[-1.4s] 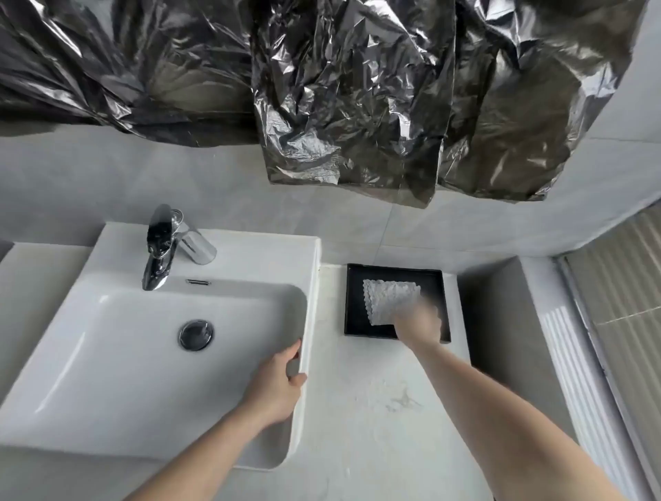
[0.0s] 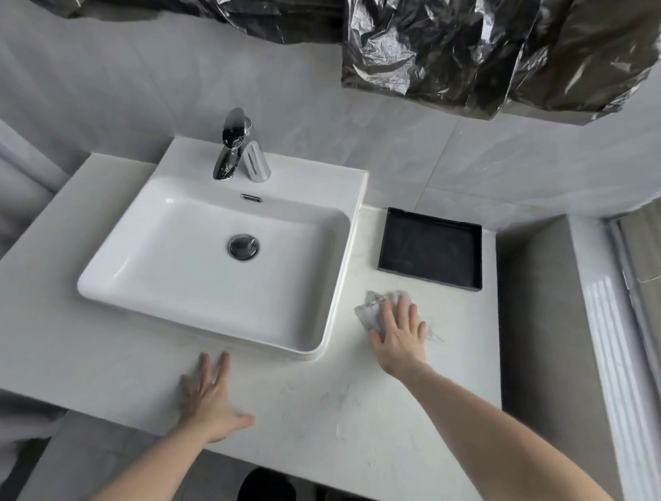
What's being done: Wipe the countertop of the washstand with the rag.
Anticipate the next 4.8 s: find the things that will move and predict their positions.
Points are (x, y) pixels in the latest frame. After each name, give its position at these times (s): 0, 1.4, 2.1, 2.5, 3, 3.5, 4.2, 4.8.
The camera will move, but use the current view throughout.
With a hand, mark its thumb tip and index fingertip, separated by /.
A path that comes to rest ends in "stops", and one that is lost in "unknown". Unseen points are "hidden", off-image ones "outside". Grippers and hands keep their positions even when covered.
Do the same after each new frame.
light gray rag: (380, 312) (453, 319) (427, 331) (397, 339) (436, 364) (377, 358) (449, 404) (448, 426)
right hand: (374, 327)/(387, 300) (448, 334)/(468, 317) (427, 349)/(440, 324) (384, 361)/(406, 337) (435, 385)/(452, 361) (366, 381)/(392, 358) (432, 427)/(457, 406) (446, 456)/(464, 427)

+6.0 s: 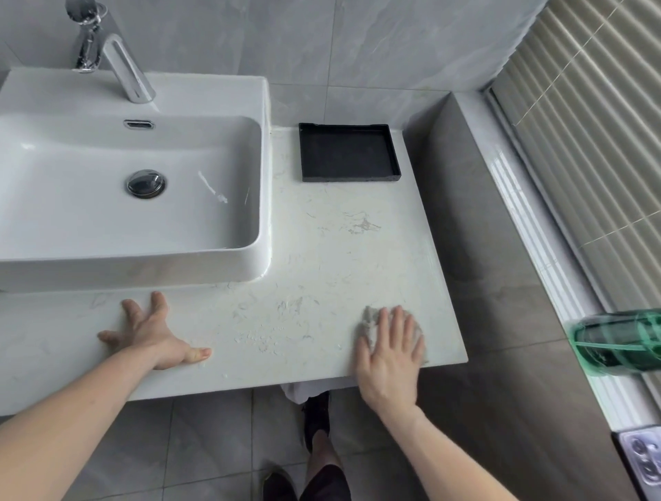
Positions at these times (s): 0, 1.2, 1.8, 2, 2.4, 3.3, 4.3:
light gray rag: (376, 324) (335, 299) (300, 318) (285, 322) (403, 309) (314, 297) (240, 320)
left hand: (218, 351)/(154, 292) (216, 350)/(159, 287) (212, 352)/(157, 290) (213, 351)/(157, 290) (204, 350)/(167, 309) (133, 342)/(118, 317) (133, 344)/(118, 317)
right hand: (367, 335)/(391, 309) (336, 315)/(343, 282) (290, 333)/(313, 301) (280, 337)/(295, 302) (392, 315)/(415, 296) (304, 300)/(321, 269) (238, 334)/(241, 295)

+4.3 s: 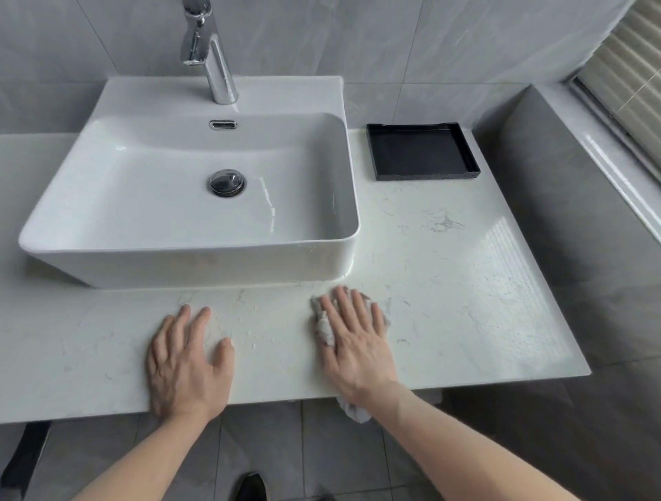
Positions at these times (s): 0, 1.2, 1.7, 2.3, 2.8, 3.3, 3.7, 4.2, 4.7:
light gray rag: (330, 320) (448, 277) (347, 326) (476, 306) (286, 352) (421, 302) (302, 314) (384, 296) (147, 319)
left hand: (222, 343)/(204, 315) (223, 344)/(204, 315) (224, 344)/(205, 316) (222, 344)/(204, 315) (223, 343)/(205, 315) (222, 343)/(204, 316) (222, 345)/(206, 316) (108, 343)/(116, 315) (49, 343)/(46, 307)
right hand: (329, 335)/(329, 294) (451, 283)/(453, 261) (348, 342)/(359, 298) (478, 319)/(484, 292) (294, 367)/(299, 320) (418, 310)/(437, 282) (301, 327)/(314, 293) (382, 307)/(408, 288) (140, 331)/(171, 296)

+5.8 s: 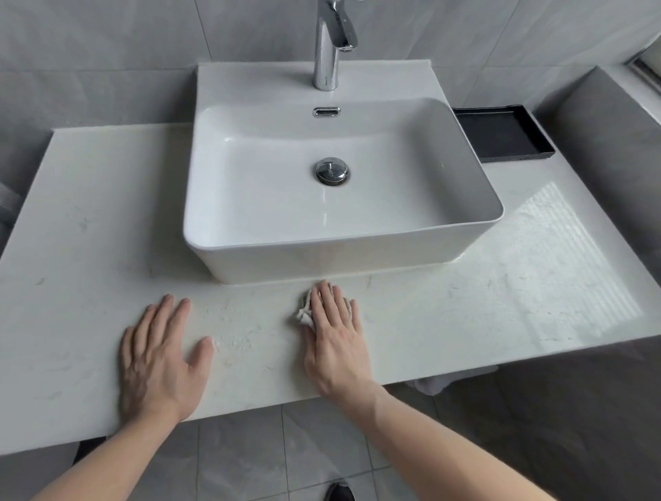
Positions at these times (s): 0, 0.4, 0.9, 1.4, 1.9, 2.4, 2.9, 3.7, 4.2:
light gray rag: (308, 314) (464, 281) (279, 345) (418, 311) (245, 361) (336, 323) (183, 360) (138, 345) (313, 308)
left hand: (202, 340)/(182, 304) (203, 339)/(183, 304) (203, 339)/(183, 304) (203, 340)/(183, 304) (193, 343)/(183, 305) (170, 358)/(191, 326) outside outside outside
right hand: (313, 325)/(318, 289) (466, 292)/(481, 270) (289, 366)/(290, 319) (413, 324)/(432, 296) (251, 375)/(261, 331) (326, 337)/(356, 308) (192, 377)/(192, 337) (137, 368)/(152, 318) (305, 324)/(335, 298)

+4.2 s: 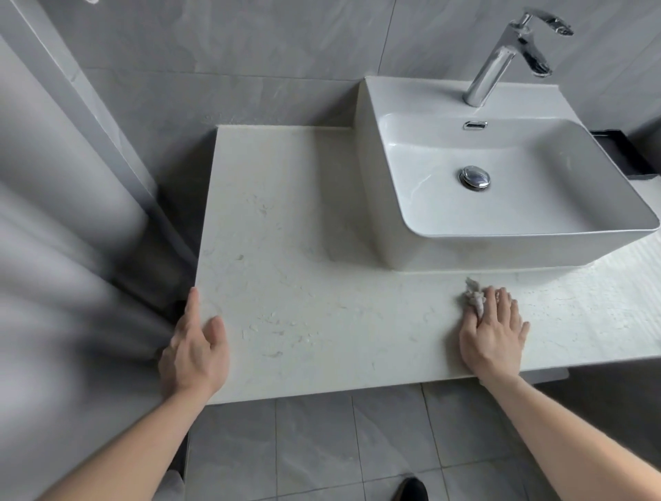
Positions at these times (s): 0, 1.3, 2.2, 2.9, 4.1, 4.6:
light gray rag: (476, 297) (468, 298) (470, 283) (359, 314) (413, 312) (203, 352)
left hand: (213, 318)/(191, 289) (216, 319)/(195, 289) (219, 316)/(195, 288) (213, 317)/(191, 288) (193, 318)/(194, 293) (197, 320)/(204, 310)
right hand: (474, 310)/(495, 289) (469, 315)/(480, 283) (466, 297)/(484, 275) (363, 327)/(364, 297) (413, 333)/(428, 304) (212, 381)/(213, 325)

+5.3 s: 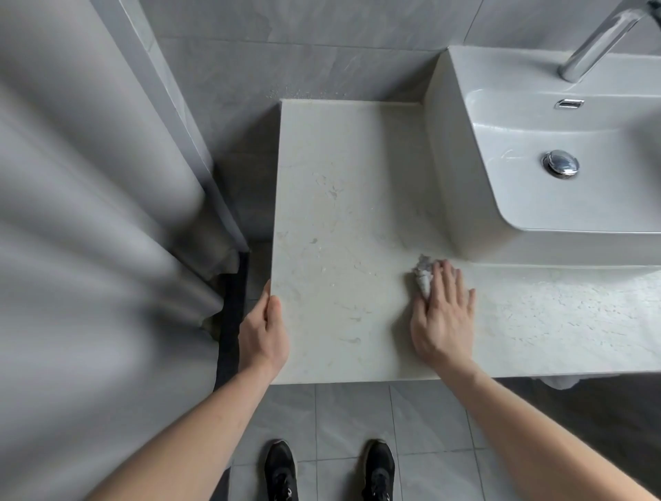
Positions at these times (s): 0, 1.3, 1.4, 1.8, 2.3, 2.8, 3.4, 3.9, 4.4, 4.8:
light gray rag: (424, 278) (309, 263) (287, 265) (438, 272) (301, 239) (399, 215) (271, 228) (403, 204) (293, 247) (409, 219)
left hand: (271, 296)/(274, 278) (272, 296)/(268, 283) (273, 298)/(269, 283) (271, 293)/(270, 282) (271, 296)/(266, 281) (274, 293)/(269, 285) (273, 294)/(268, 281) (273, 293)/(269, 283) (273, 294)/(267, 287) (293, 246)/(268, 226)
right hand: (420, 296)/(438, 264) (316, 285)/(318, 243) (291, 279)/(294, 245) (447, 294)/(450, 262) (309, 265)/(310, 223) (408, 222)/(409, 205) (287, 244)/(280, 209) (409, 214)/(412, 196) (311, 269)/(301, 231) (418, 234)/(422, 214)

